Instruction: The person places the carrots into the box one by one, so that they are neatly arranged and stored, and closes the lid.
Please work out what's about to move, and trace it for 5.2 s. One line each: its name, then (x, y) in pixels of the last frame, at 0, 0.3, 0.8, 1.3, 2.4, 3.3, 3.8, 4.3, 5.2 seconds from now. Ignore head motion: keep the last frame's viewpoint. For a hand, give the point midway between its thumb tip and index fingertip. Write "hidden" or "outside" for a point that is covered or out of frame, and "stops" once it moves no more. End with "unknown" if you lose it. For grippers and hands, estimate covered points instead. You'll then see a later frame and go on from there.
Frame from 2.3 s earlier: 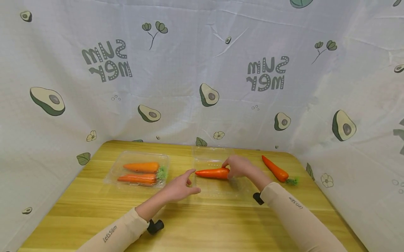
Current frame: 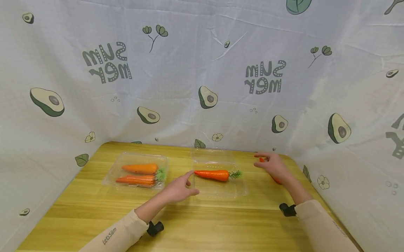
right hand: (261, 161) (267, 162) (275, 164) (281, 166) (288, 173) (289, 176) (290, 178) stops

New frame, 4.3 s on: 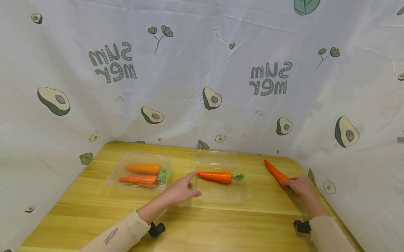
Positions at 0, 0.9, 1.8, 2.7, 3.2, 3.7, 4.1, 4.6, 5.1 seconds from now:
orange carrot with green top: (278, 175) (278, 175) (276, 172) (270, 167) (264, 164) (261, 162) (258, 161) (254, 163) (248, 165)
right hand: (295, 183) (295, 184) (293, 179) (287, 175) (281, 172) (278, 169) (276, 169) (273, 168) (265, 171)

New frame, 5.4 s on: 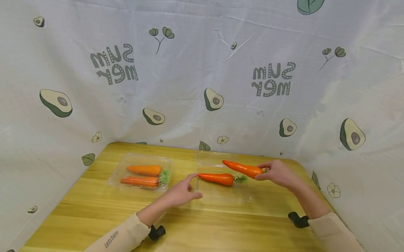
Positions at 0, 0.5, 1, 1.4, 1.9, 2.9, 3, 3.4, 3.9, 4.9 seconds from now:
orange carrot with green top: (245, 169) (238, 174) (230, 176) (224, 180) (222, 183) (219, 187) (219, 188) stops
left hand: (207, 185) (207, 185) (208, 185) (207, 185) (208, 185) (208, 185) (207, 185) (208, 185) (209, 181) (207, 165)
right hand: (264, 175) (256, 178) (248, 180) (243, 183) (240, 187) (239, 192) (239, 193) (240, 193) (239, 194) (246, 169)

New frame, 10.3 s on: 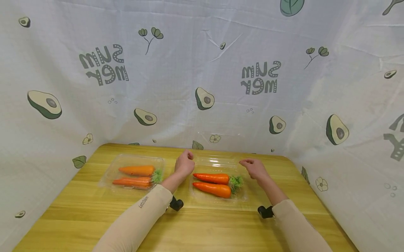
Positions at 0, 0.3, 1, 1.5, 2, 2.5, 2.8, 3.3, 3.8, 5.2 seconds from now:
left hand: (199, 162) (199, 162) (201, 156) (202, 149) (202, 152) (203, 158) (205, 160) (206, 166) (205, 171) (204, 192)
right hand: (248, 163) (252, 154) (252, 152) (254, 151) (257, 156) (257, 161) (257, 166) (257, 173) (259, 181) (256, 188)

